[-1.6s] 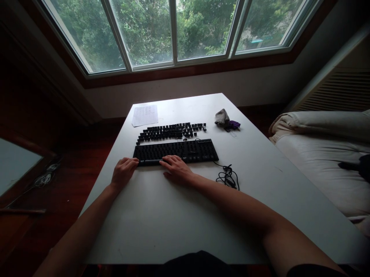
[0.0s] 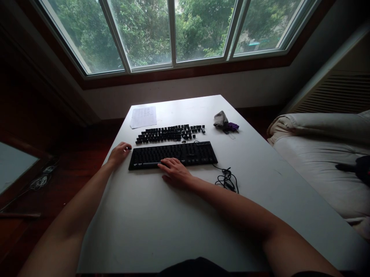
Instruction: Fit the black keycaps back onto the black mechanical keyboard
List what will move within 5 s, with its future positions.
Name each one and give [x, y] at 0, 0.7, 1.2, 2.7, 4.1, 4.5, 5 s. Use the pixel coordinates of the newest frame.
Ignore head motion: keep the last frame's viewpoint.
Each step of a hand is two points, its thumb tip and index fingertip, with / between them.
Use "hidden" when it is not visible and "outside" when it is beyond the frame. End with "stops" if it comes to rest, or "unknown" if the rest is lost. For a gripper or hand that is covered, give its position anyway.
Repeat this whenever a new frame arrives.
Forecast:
small black keycap: [130, 148] [130, 163] [130, 166] [133, 158] [133, 160] [133, 160] hidden
wide black keycap: [139, 142] [139, 142] [139, 142] [139, 142] [135, 141] [136, 146] [134, 149]
left hand: [130, 151]/[132, 149] [129, 166]/[131, 163] [129, 168]/[131, 167] [132, 156]/[133, 156] [134, 141]/[133, 142] [134, 147]/[135, 147] [133, 148]/[134, 149]
right hand: [164, 176]/[159, 166] [163, 176]/[158, 166] [163, 176]/[157, 166] [167, 167]/[160, 158] [165, 167]/[159, 158] [154, 158]/[151, 152] [140, 151]/[138, 150]

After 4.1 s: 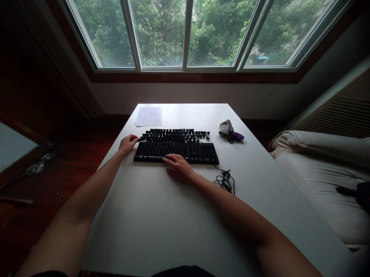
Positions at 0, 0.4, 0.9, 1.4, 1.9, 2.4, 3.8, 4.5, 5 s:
wide black keycap: [140, 140] [142, 144] [139, 147] [136, 151] [135, 152] [136, 152] hidden hidden hidden
left hand: [139, 140]/[138, 140] [140, 146]/[140, 146] [139, 147]/[139, 148] [135, 151]/[136, 150] stops
right hand: [169, 170]/[163, 160] [159, 160]/[156, 153] [145, 150]/[143, 149] [139, 153]/[140, 152] [139, 154]/[139, 153] [141, 153]/[139, 153] [148, 137]/[146, 138] [144, 139]/[142, 140] [144, 139]/[141, 140]

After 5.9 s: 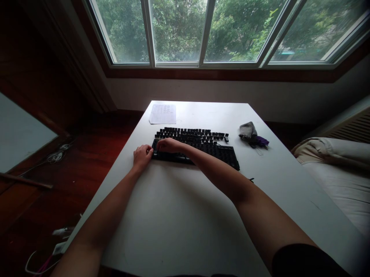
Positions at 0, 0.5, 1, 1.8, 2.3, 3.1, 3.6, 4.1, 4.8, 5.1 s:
small black keycap: hidden hidden hidden hidden [164, 137] [163, 137] [165, 144] [163, 151] stops
left hand: [152, 150]/[152, 151] [152, 150]/[152, 151] [152, 150]/[152, 151] [152, 150]/[152, 151] [155, 152]/[156, 151] [157, 155]/[159, 153] [159, 157]/[159, 152] [159, 158]/[159, 151] [159, 158]/[161, 153] [160, 158]/[162, 155]
right hand: [162, 151]/[158, 150] [160, 152]/[158, 152] [160, 152]/[160, 152] [159, 153]/[160, 151] [165, 138]/[164, 139] [164, 138]/[165, 138] [165, 144]/[165, 144] [163, 152]/[163, 152] stops

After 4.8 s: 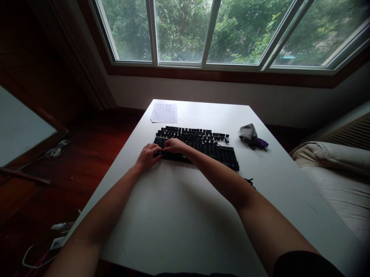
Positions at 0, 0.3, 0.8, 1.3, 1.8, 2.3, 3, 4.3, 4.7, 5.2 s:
small black keycap: hidden hidden [172, 136] [169, 137] [173, 138] [172, 147] [169, 149] stops
right hand: [164, 151]/[167, 150] [165, 151]/[167, 151] [172, 136]/[172, 136] [169, 137]/[169, 137] [174, 138]/[173, 137] [173, 147]/[173, 147] [170, 150]/[170, 150] [169, 150]/[169, 150] [169, 149]/[169, 149] [168, 152]/[169, 151]

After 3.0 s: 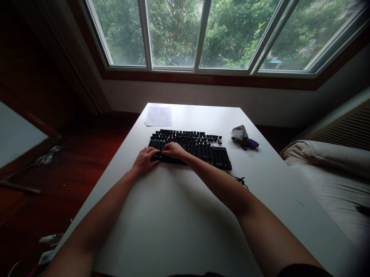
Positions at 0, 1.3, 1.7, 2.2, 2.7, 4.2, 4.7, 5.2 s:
small black keycap: hidden hidden hidden hidden hidden [166, 139] [164, 139] [163, 149]
right hand: [163, 153]/[163, 153] [162, 153]/[163, 153] [163, 152]/[162, 152] [162, 156]/[162, 154] [162, 155]/[162, 155] [165, 140]/[166, 140] [164, 140]/[164, 140] [165, 150]/[164, 150]

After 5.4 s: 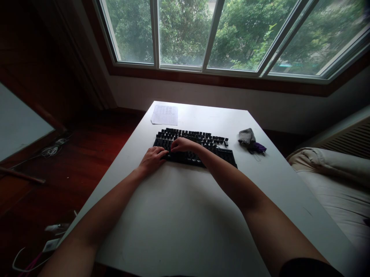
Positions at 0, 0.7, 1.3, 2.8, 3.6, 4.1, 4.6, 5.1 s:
small black keycap: hidden hidden hidden [176, 139] [176, 149] [176, 153] stops
right hand: [173, 152]/[172, 151] [173, 152]/[172, 151] [174, 153]/[174, 152] [176, 140]/[176, 140] [177, 150]/[177, 150] [177, 153]/[177, 153] stops

